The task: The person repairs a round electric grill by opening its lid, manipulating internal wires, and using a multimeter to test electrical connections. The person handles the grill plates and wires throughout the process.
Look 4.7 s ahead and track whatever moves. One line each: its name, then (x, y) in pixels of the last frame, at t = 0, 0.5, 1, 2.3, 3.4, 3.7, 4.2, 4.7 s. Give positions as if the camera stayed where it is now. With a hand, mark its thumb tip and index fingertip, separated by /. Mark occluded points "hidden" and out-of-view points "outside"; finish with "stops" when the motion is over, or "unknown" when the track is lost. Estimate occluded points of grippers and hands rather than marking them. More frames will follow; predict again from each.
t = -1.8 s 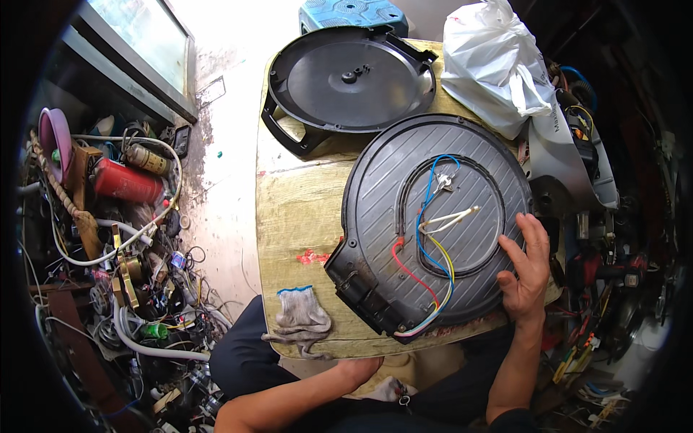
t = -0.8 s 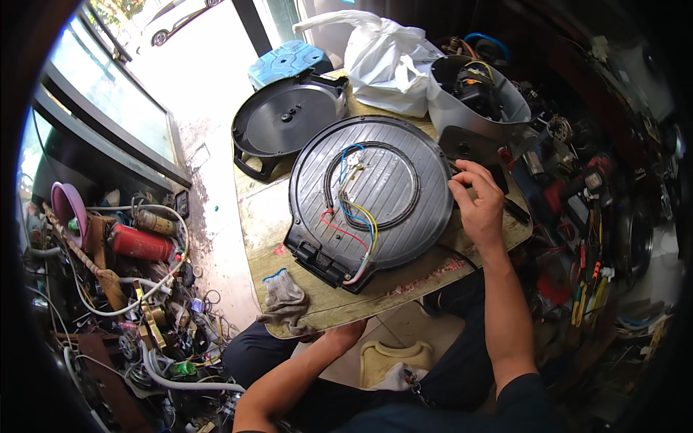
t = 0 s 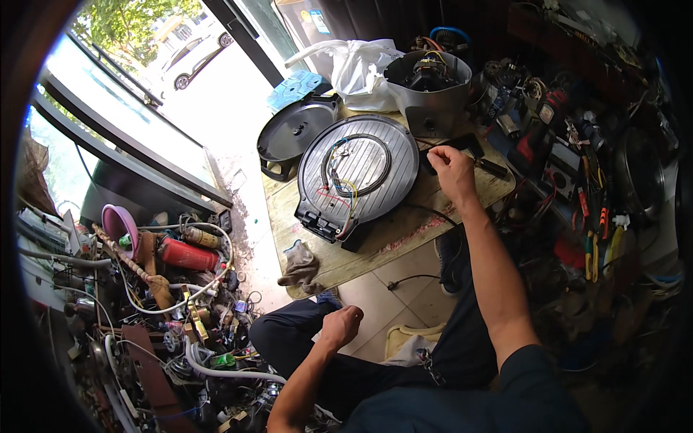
left hand: (363, 316)/(360, 315) (362, 326)/(356, 313) (367, 328)/(362, 316) (266, 201)/(261, 195) (270, 200)/(270, 200) stops

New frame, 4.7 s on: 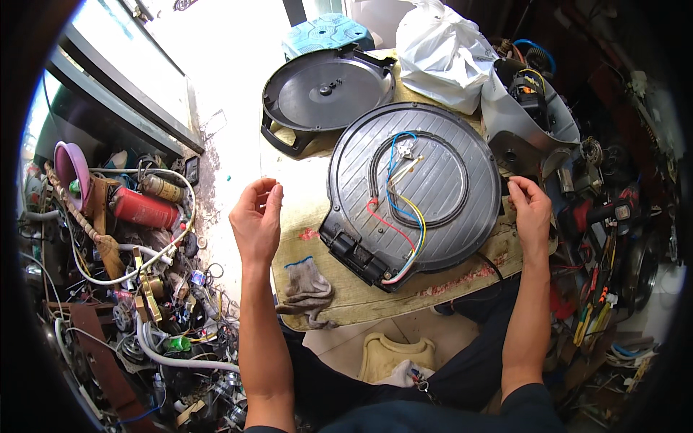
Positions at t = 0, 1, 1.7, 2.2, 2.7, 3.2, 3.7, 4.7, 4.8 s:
yellow-handled needle-nose pliers: hidden hidden hidden hidden (620, 260) (620, 260) (623, 255) (608, 285) (599, 286)
left hand: (277, 188)/(273, 183) (288, 186)/(284, 181) (292, 187)/(288, 182) (279, 188)/(276, 178) (262, 174)/(264, 183) (268, 181)/(268, 184) (269, 188)/(268, 188) (290, 186)/(285, 190) (293, 185)/(287, 189)
right hand: (513, 183)/(510, 179) (436, 146)/(432, 140) (422, 148)/(416, 141) (450, 156)/(448, 153) (588, 283)/(588, 283) (605, 254)/(605, 258) (613, 256)/(614, 254) (614, 287)/(610, 277) (603, 286)/(598, 272)

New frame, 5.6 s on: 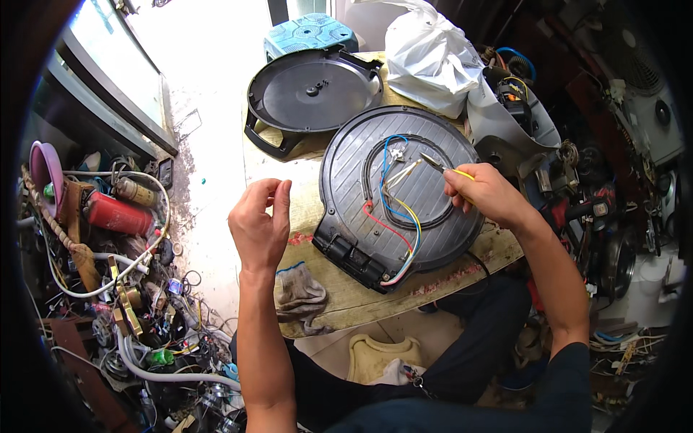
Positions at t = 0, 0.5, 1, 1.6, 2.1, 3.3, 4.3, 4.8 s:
yellow-handled needle-nose pliers: (446, 170) (427, 156) stops
right hand: (446, 172)/(454, 197) (431, 164)/(445, 188) (432, 162)/(442, 185) (432, 161)/(439, 184) (432, 161)/(439, 184) (433, 162)/(439, 185) (433, 164)/(442, 186) (429, 170)/(428, 163)

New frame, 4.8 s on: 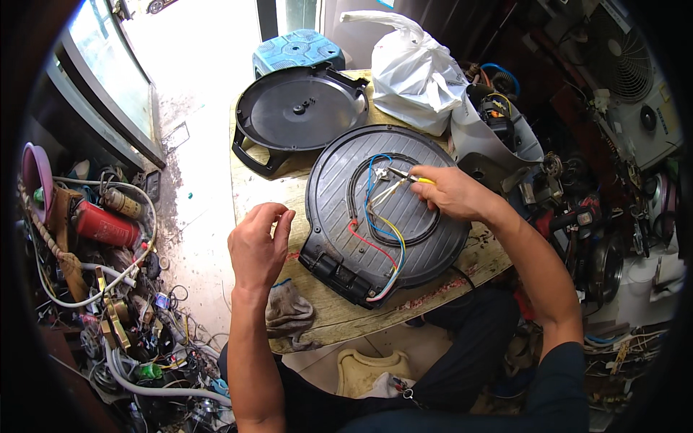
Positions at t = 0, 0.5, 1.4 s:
right hand: (413, 188)/(413, 181) (423, 178)/(423, 173) (417, 173)/(418, 172)

